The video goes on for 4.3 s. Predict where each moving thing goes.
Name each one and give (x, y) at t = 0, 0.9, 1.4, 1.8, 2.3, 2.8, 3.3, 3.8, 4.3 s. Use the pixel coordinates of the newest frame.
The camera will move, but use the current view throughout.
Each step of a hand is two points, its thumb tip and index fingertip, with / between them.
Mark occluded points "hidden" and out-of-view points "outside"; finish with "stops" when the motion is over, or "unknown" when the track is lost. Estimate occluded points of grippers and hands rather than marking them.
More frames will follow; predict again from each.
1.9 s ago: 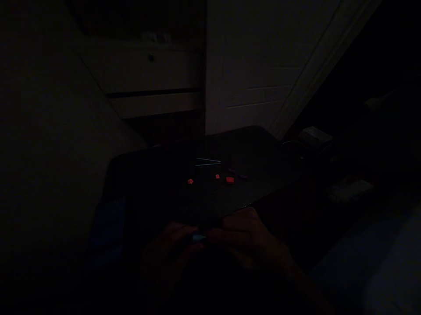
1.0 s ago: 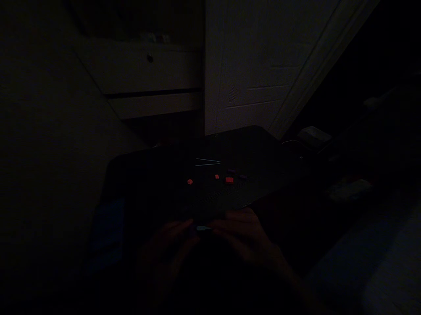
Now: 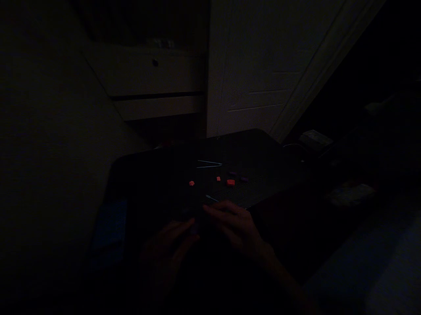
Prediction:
small dark purple plastic part: (195, 229) (196, 234) (198, 236) (198, 238) (196, 238) (198, 232) (197, 234) stops
left hand: (195, 230)/(194, 222) (189, 235)/(189, 230) (193, 240)/(198, 236) (196, 237)/(199, 239) (189, 238)/(196, 242) (188, 237)/(196, 230) (181, 248)/(197, 238) (177, 248)/(197, 237) (180, 257)/(196, 242)
right hand: (213, 220)/(201, 207) (213, 236)/(196, 229) (215, 243)/(201, 235) (211, 240)/(200, 235) (211, 244)/(196, 237) (204, 237)/(201, 229) (205, 242)/(199, 233) stops

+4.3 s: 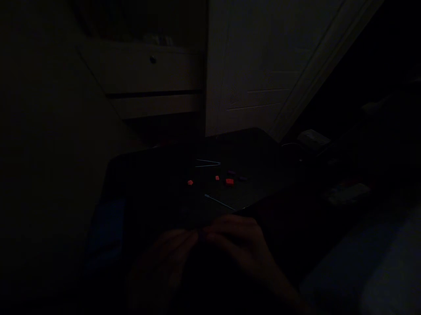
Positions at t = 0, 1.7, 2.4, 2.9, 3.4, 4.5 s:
small dark purple plastic part: (200, 234) (199, 232) hidden hidden hidden (190, 219)
right hand: (206, 238)/(200, 234) (205, 234)/(199, 229) (196, 222)/(191, 214) (189, 219)/(183, 211) (193, 209)/(182, 208) (193, 226)/(186, 218)

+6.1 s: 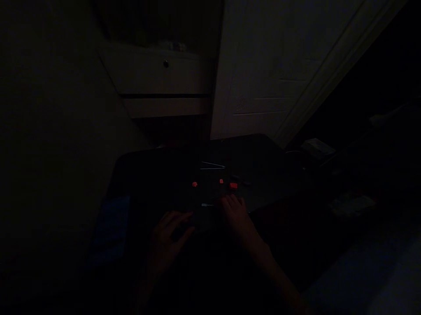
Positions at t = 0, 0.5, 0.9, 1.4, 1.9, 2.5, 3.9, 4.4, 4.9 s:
thin swab tool with pale tip: (216, 205) (202, 222) (199, 221) (200, 221) (199, 221) (199, 225) (200, 219) (200, 223) (199, 225)
small dark purple plastic part: (193, 220) (189, 225) stops
left hand: (191, 224)/(193, 214) (194, 227)/(192, 224) (193, 227)/(192, 225) (193, 227)/(193, 224) stops
right hand: (220, 207)/(214, 207) (203, 222)/(203, 226) (200, 220)/(201, 223) (202, 223)/(200, 224) (201, 221)/(200, 222) (202, 226)/(199, 229) (199, 219)/(200, 222) (199, 219)/(199, 223) (198, 226)/(198, 227)

